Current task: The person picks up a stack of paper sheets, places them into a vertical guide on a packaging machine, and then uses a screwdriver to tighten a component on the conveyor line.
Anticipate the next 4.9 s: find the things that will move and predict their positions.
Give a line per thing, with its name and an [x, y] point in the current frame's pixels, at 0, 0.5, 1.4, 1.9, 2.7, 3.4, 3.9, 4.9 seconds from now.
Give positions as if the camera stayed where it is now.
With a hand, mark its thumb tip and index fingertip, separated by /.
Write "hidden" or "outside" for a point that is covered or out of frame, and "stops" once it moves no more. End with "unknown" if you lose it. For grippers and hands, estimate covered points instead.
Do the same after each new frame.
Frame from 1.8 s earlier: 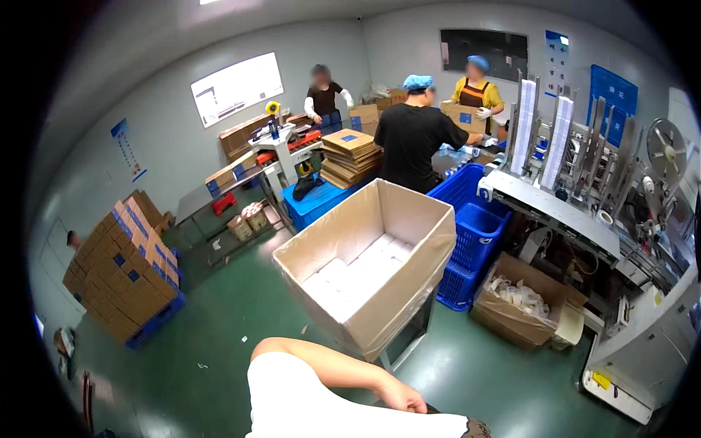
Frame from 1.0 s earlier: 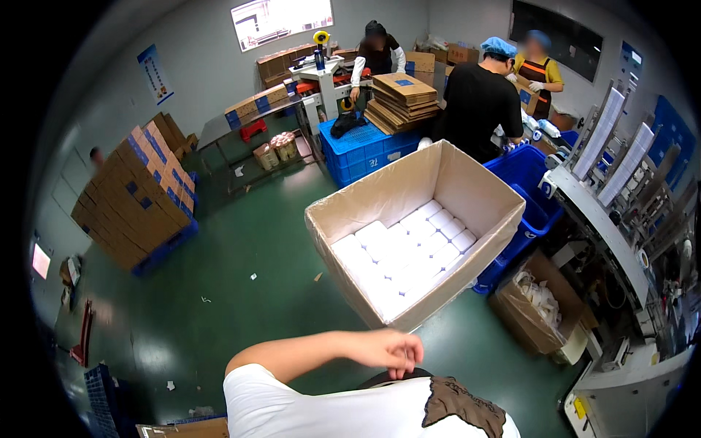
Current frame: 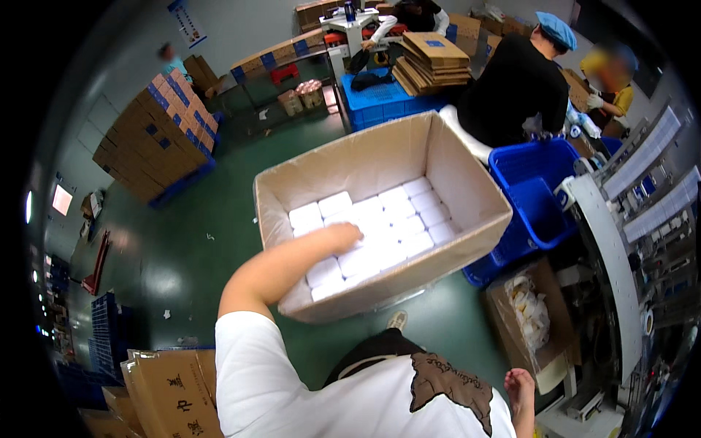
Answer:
stack of white lids: hidden hidden [452, 179] [588, 266] [629, 226] hidden hidden hidden
left hand: [348, 246]/[358, 242] [351, 276]/[367, 278] [429, 149]/[472, 167] [583, 215]/[589, 249] [614, 239]/[619, 234] [587, 217]/[587, 213] [585, 218]/[586, 214] [558, 284]/[561, 281]
right hand: [515, 374]/[515, 372] [510, 353]/[508, 348] [528, 294]/[538, 274] [590, 286]/[612, 203] [619, 239]/[643, 226] unknown

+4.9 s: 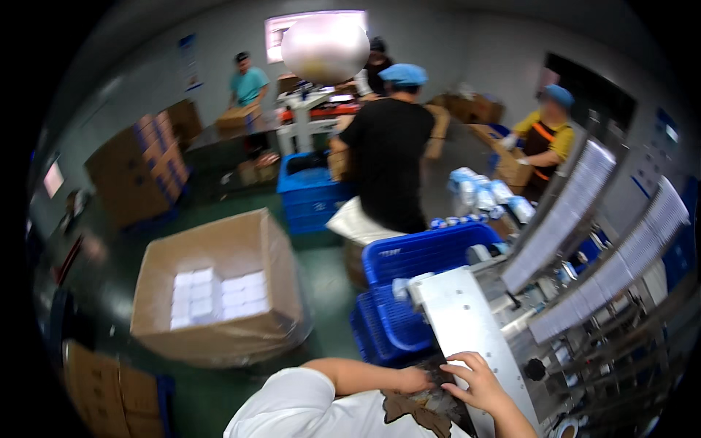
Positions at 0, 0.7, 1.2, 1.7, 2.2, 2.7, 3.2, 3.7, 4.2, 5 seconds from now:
black bag with cap: [307, 163] [307, 163] [307, 163] [307, 163] [307, 163] [307, 163] [307, 163] [311, 167] [304, 159] [250, 150]
left hand: [418, 390]/[426, 387] [190, 308]/[192, 303] [177, 411]/[178, 410] [142, 342]/[144, 339] [149, 298]/[149, 299] [201, 192]/[201, 191] [281, 175]/[283, 171] [296, 176]/[304, 168] [286, 165]/[292, 173] [254, 150]/[258, 160]
right hand: [447, 386]/[445, 369] [298, 351]/[292, 334] [162, 293]/[151, 279] [165, 261]/[175, 250] [184, 221]/[189, 214] [261, 208]/[272, 213] [314, 179]/[323, 170] [329, 171]/[334, 168] [311, 155]/[315, 155] [241, 147]/[245, 154]

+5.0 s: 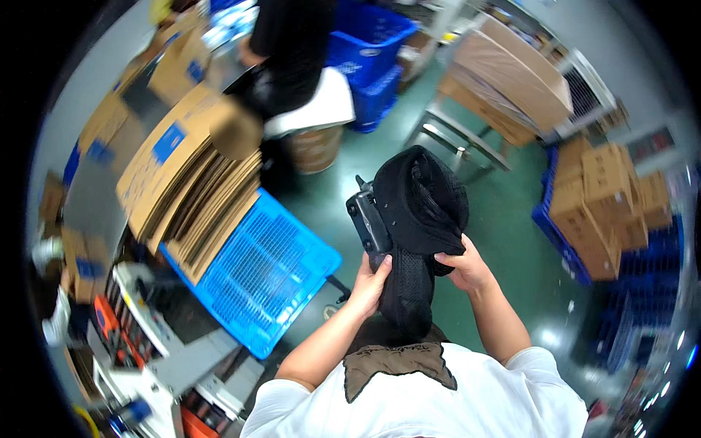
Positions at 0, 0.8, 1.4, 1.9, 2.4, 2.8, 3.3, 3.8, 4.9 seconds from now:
black bag with cap: [412, 235] [585, 233] [602, 146] [567, 75] [542, 38] [529, 23] [536, 23] [535, 16] [549, 12]
left hand: [389, 258]/[383, 247] [579, 226]/[566, 223] [599, 144]/[589, 140] [568, 82]/[558, 74] [542, 41]/[534, 37] [527, 23]/[520, 24] [533, 21]/[526, 21] [534, 17]/[528, 16] [546, 14]/[543, 13]
right hand: [437, 256]/[433, 227] [586, 241]/[590, 240] [602, 152]/[604, 149] [566, 82]/[565, 77] [542, 45]/[542, 43] [529, 27]/[529, 26] [538, 27]/[539, 28] [537, 19]/[538, 19] [551, 12]/[551, 12]

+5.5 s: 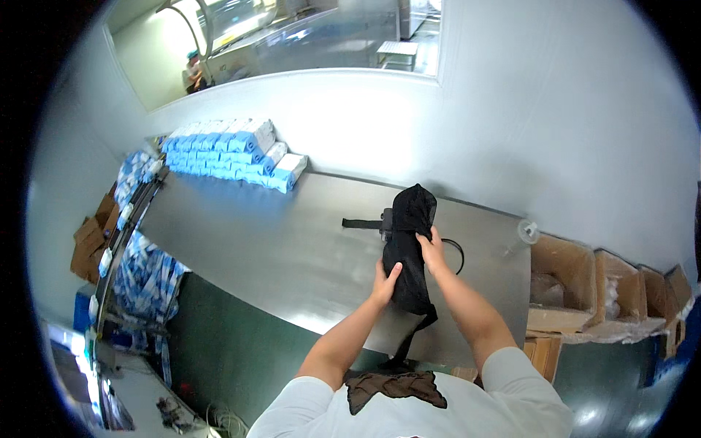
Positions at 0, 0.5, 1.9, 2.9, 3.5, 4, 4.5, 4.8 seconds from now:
left hand: [399, 263]/[385, 255] [420, 339]/[402, 330] outside outside outside unknown
right hand: [417, 235]/[423, 224] [411, 248]/[419, 232] [435, 293]/[446, 276] outside outside unknown

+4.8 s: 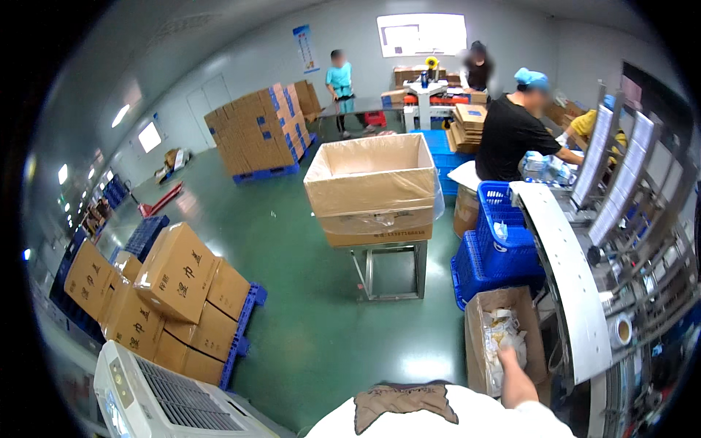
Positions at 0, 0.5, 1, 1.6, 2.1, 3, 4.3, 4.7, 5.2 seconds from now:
stack of white lids: hidden hidden [374, 206] [391, 196] [529, 163] [579, 223] [576, 216] [574, 232] [576, 241]
left hand: [341, 414]/[334, 406] [371, 168]/[372, 164] [369, 208]/[371, 202] [383, 201]/[400, 182] [526, 155]/[533, 169] [558, 226]/[562, 222] [556, 182]/[556, 181] [518, 234]/[518, 232] [537, 249]/[547, 253]
right hand: [505, 349]/[507, 348] [442, 191]/[438, 168] [439, 200]/[440, 185] [434, 183]/[439, 168] [517, 178]/[518, 159] [565, 228]/[599, 224] [564, 231]/[593, 211] [563, 245]/[586, 226] [566, 254]/[589, 232]

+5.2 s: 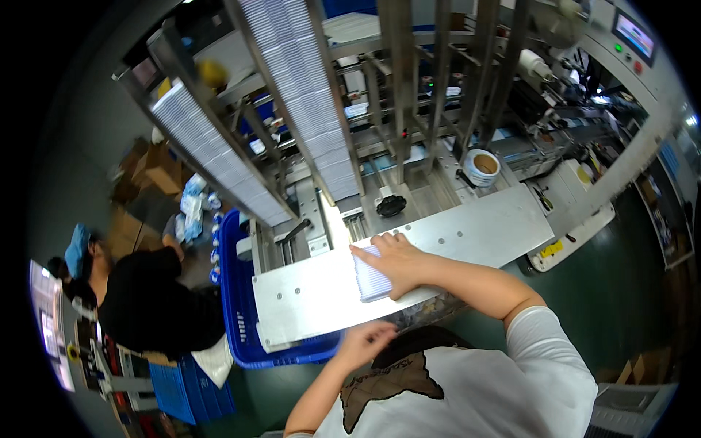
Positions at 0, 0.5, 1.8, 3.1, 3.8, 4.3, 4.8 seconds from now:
stack of white lids: [371, 275] [373, 281] [387, 142] hidden hidden hidden hidden
single white lid: hidden hidden hidden hidden hidden [481, 131] [522, 210]
left hand: [389, 338]/[386, 320] [379, 308]/[332, 265] [371, 299]/[339, 265] [343, 299]/[329, 282] [482, 246]/[472, 226] [482, 242]/[475, 224] [511, 226]/[504, 217]
right hand: [394, 293]/[353, 248] [398, 297]/[380, 234] [391, 191]/[403, 81] [420, 87]/[399, 54] [474, 136]/[474, 134] [479, 130]/[481, 129] [531, 210]/[526, 201]

